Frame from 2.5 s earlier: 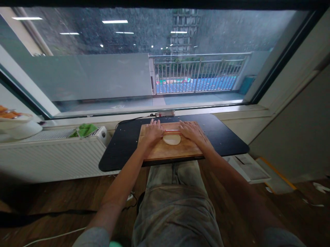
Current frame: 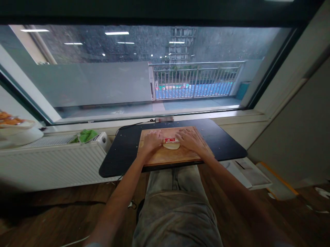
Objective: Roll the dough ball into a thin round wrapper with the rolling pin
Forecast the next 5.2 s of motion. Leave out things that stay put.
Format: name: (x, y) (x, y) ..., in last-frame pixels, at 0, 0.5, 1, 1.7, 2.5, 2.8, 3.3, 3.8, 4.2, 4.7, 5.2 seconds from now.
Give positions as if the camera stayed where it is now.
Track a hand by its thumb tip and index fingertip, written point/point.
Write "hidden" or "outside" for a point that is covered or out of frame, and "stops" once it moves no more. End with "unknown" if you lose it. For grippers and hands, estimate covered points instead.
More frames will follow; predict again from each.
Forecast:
wooden rolling pin with red label: (171, 140) (181, 125) (172, 125) (171, 126) (172, 126) (170, 126) (166, 130) (172, 123) (171, 129) (171, 139) (173, 134)
right hand: (178, 136)/(176, 136) (186, 133)/(186, 131) (175, 138)/(174, 133) (174, 138)/(172, 132) (174, 138)/(172, 133) (174, 138)/(172, 133) (177, 140)/(170, 134) (179, 134)/(178, 132) (178, 132)/(176, 131) (180, 136)/(179, 134) (180, 129)/(181, 125)

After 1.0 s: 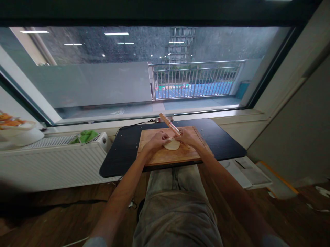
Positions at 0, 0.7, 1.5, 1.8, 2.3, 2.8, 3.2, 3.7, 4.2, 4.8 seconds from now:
wooden rolling pin with red label: (172, 126) (171, 127) (172, 127) (170, 127) (166, 131) (172, 124) (171, 130) (171, 140) (173, 135) (174, 139)
left hand: (170, 142)/(170, 142) (173, 141)/(172, 143) (172, 142)/(173, 142) (173, 141)/(172, 142) (173, 140)/(175, 138) (172, 141)/(171, 143) (159, 129)/(161, 130) (163, 135)/(162, 129) (165, 131)/(164, 123) (164, 135)/(163, 134)
right hand: (175, 139)/(174, 134) (174, 139)/(172, 133) (174, 139)/(172, 134) (174, 139)/(172, 134) (177, 140)/(170, 135) (179, 135)/(178, 133) (178, 133)/(175, 132) (180, 137)/(179, 135) (180, 130)/(180, 126) (182, 136)/(181, 129)

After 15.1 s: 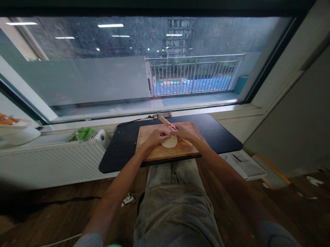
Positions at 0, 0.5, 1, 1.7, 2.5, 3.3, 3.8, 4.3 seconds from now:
wooden rolling pin with red label: (169, 125) (170, 126) (170, 127) (168, 133) (171, 134) stops
left hand: (170, 137)/(170, 138) (173, 134)/(170, 134) (167, 135)/(164, 130) (161, 127)/(162, 127) (166, 137)/(166, 134) (164, 135)/(165, 136) (161, 134)/(162, 130) (163, 133)/(161, 126)

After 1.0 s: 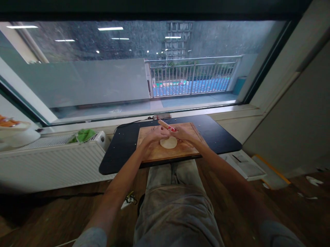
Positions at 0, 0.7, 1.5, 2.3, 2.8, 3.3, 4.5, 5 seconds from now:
wooden rolling pin with red label: (170, 128) (168, 134) (171, 135) stops
left hand: (167, 136)/(165, 131) (161, 128)/(162, 127) (166, 137)/(167, 135) (164, 136)/(165, 137) (161, 135)/(162, 131) (163, 134)/(161, 127) (160, 132)/(159, 126) unknown
right hand: (168, 132)/(170, 133) (173, 131)/(171, 131) (176, 132)/(178, 135) (176, 136)/(173, 136) (175, 138)/(174, 137) (180, 131)/(179, 128) (181, 135)/(179, 134) (180, 133)/(178, 128)

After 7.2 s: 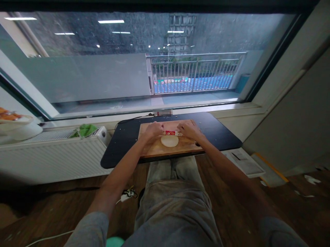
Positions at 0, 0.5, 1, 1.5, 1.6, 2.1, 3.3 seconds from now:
left hand: (161, 130)/(162, 128) (162, 129)/(162, 123) (161, 130)/(162, 127) (160, 137)/(162, 133) (161, 135)/(162, 132) (160, 129)/(160, 125) (160, 130)/(160, 129)
right hand: (179, 126)/(179, 129) (181, 129)/(178, 123) (181, 134)/(177, 124) (181, 136)/(179, 133) (181, 135)/(179, 131) (180, 130)/(178, 125) (178, 130)/(175, 122)

